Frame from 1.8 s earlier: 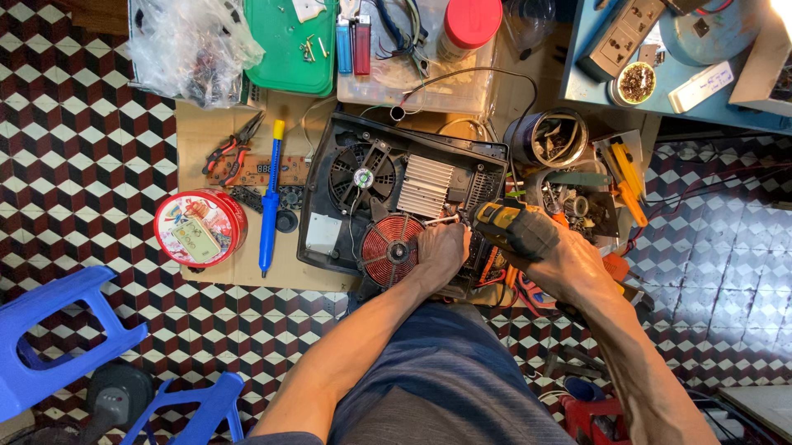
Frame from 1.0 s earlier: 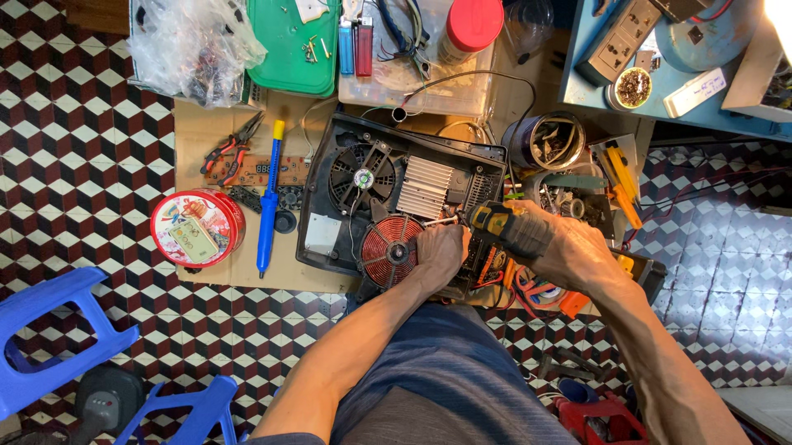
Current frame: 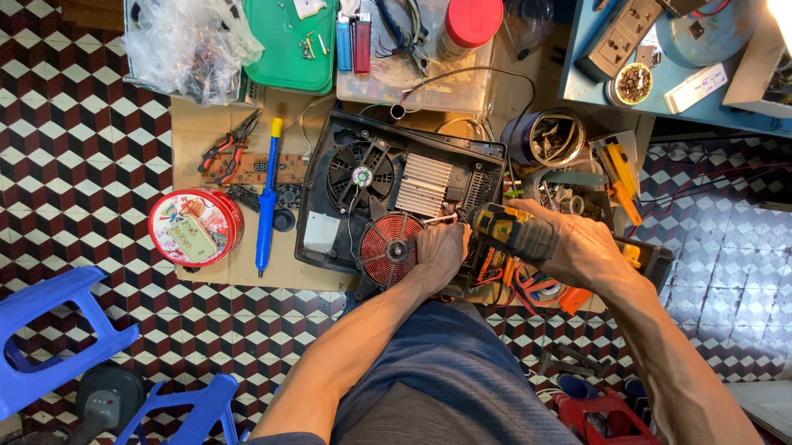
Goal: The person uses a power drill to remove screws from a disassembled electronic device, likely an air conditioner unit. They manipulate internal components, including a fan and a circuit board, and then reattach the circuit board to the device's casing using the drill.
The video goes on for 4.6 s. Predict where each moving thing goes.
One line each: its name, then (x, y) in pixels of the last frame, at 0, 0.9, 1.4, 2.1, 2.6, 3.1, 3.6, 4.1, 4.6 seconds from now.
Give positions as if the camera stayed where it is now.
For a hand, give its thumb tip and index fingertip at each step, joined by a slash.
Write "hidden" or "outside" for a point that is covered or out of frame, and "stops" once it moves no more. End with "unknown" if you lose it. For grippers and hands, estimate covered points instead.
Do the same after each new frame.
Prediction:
yellow and black cordless drill: (517, 231) (522, 227) (517, 219) (519, 224) (518, 219) (517, 237) (661, 333) (631, 337) (645, 250)
left hand: (456, 234)/(453, 242) (453, 238)/(452, 246) (453, 234)/(455, 245) (460, 232)/(460, 239) (456, 246)/(460, 246) (465, 243)/(459, 239) (435, 240)/(432, 220) (409, 223)/(422, 221) (426, 184)/(440, 163)
right hand: (518, 255)/(510, 204) (516, 250)/(518, 205) (510, 239)/(519, 214) (509, 240)/(518, 216) (513, 243)/(524, 230) (523, 247)/(511, 191) (605, 333)/(628, 311) (585, 339)/(595, 322) (601, 272)/(602, 251)

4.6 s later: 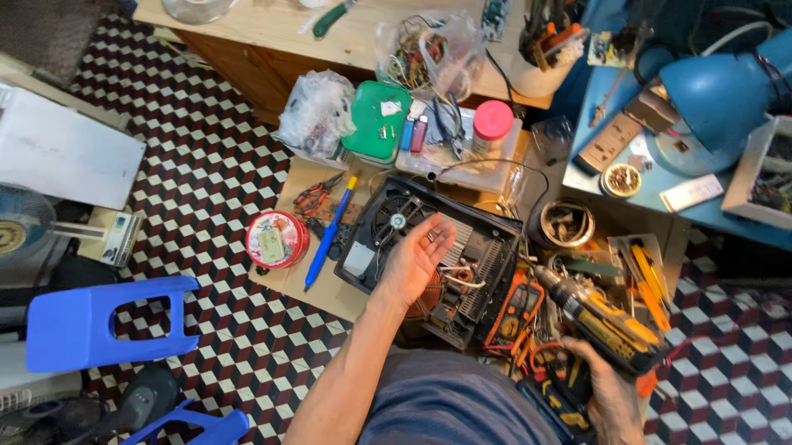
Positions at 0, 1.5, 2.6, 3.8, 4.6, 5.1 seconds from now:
yellow and black cordless drill: (606, 329) (619, 360) (605, 287) stops
round copper induction coil: (424, 297) (424, 297) (402, 290) (413, 289) (426, 268) (422, 263)
left hand: (425, 224)/(439, 218) (357, 178)/(353, 162) (375, 282)/(374, 279) (392, 267)/(395, 261) (403, 248)/(401, 246) (406, 239)/(397, 250)
right hand: (572, 348)/(576, 334) (583, 355)/(586, 340) (588, 319)/(599, 320) (426, 311)/(437, 317) (446, 293)/(460, 287) (444, 299)/(456, 288)

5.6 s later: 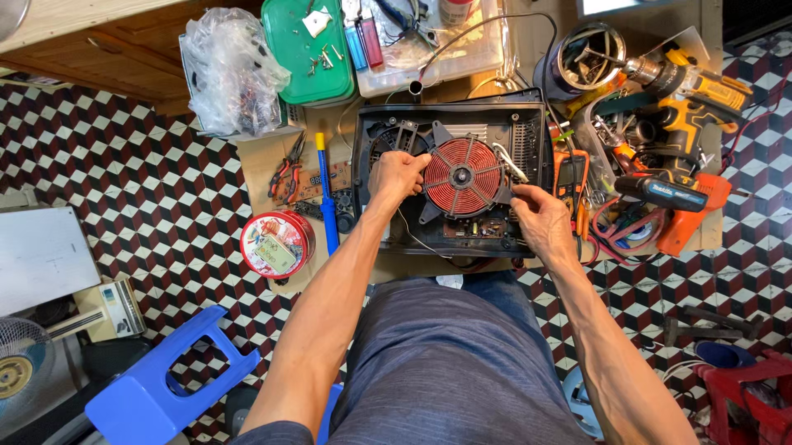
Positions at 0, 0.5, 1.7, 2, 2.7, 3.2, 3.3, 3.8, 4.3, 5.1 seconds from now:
yellow and black cordless drill: (693, 96) (693, 96) (693, 96) (693, 96) (693, 96) (683, 89) (691, 95) (715, 88) (674, 213) (620, 292)
left hand: (428, 158)/(420, 176) (425, 160)/(419, 176) (326, 104)/(323, 98) (300, 60)/(286, 45) (318, 77)/(306, 71) (296, 82)/(292, 82) (295, 81)/(286, 79) (379, 118)/(380, 111) (478, 186)/(489, 193) (474, 196)/(483, 206)
right hand: (515, 202)/(515, 191) (519, 201)/(517, 190) (549, 214)/(558, 201) (575, 217)/(586, 208) (689, 146)/(699, 144) (670, 120)/(678, 128) (667, 130)/(669, 134) (662, 139)/(670, 135) (615, 260)/(623, 233) (578, 317)/(587, 292)

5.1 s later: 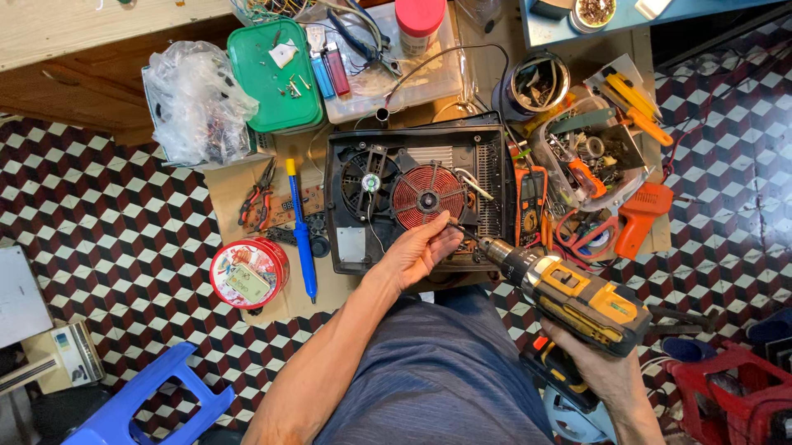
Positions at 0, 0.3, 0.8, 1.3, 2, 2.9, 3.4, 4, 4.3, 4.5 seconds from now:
yellow and black cordless drill: (582, 303) (564, 331) (544, 308) (555, 293) (557, 294) (544, 210) (530, 213) (534, 230) (535, 237) (525, 242)
left hand: (440, 214)/(450, 223) (452, 219)/(464, 228) (476, 230)/(486, 229) (480, 229)/(488, 230) (481, 235)/(491, 232) (474, 236)/(480, 217) (475, 233)/(481, 220) (380, 220)/(388, 224) (382, 236)/(391, 226) (389, 238)/(396, 238)
right hand: (548, 326)/(554, 301) (543, 355)/(544, 313) (527, 337)/(540, 287) (544, 335)/(547, 300) (545, 336)/(550, 309) (548, 265)/(537, 240) (530, 259)/(544, 248) (531, 272)/(534, 249) (537, 272)/(537, 249) (532, 269)/(542, 251)

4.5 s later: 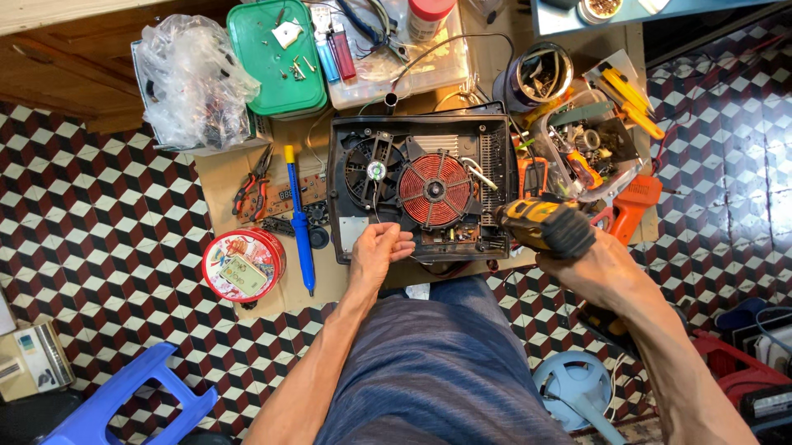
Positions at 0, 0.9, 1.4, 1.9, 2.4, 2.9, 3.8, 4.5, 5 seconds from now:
yellow and black cordless drill: (547, 227) (512, 290) (497, 329) (483, 317) (475, 305) (449, 291) (450, 259) (459, 251) (455, 251)
left hand: (392, 227)/(397, 227) (397, 229)/(407, 232) (399, 242)/(405, 246) (403, 244)/(414, 237) (404, 244)/(413, 234) (402, 244)/(411, 236) (413, 247)/(412, 235) stops
right hand: (540, 258)/(548, 240) (502, 329)/(498, 304) (505, 341)/(485, 277) (489, 343)/(481, 268) (478, 329)/(475, 260) (464, 314)/(454, 247) (451, 281)/(447, 242) (462, 280)/(468, 239) (451, 282)/(448, 227)

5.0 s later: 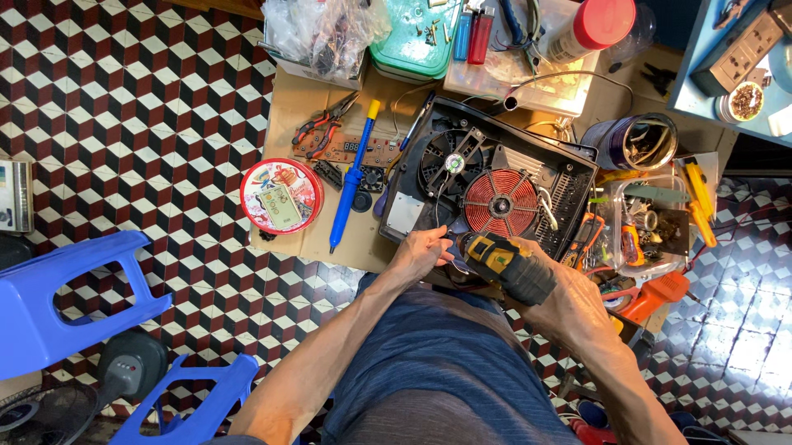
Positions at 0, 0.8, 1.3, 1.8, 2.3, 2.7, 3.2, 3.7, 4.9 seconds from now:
yellow and black cordless drill: (507, 267) (518, 270) (579, 270) (584, 294) (543, 312) (553, 316) (575, 274) (556, 230) (474, 178)
left hand: (440, 240)/(441, 225) (432, 195)/(434, 187) (398, 46)/(385, 32) (403, 39)/(392, 44) (467, 186)/(473, 187) (470, 184)/(473, 185) (476, 159)/(483, 158) (479, 159)/(488, 162) (470, 159)/(484, 160)
right hand: (493, 295)/(509, 240) (519, 306)/(528, 245) (555, 288)/(564, 260) (554, 315)/(565, 286) (531, 324)/(553, 289) (535, 318)/(564, 275) (556, 289)/(584, 233) (546, 253)/(582, 187) (514, 203)/(513, 131)

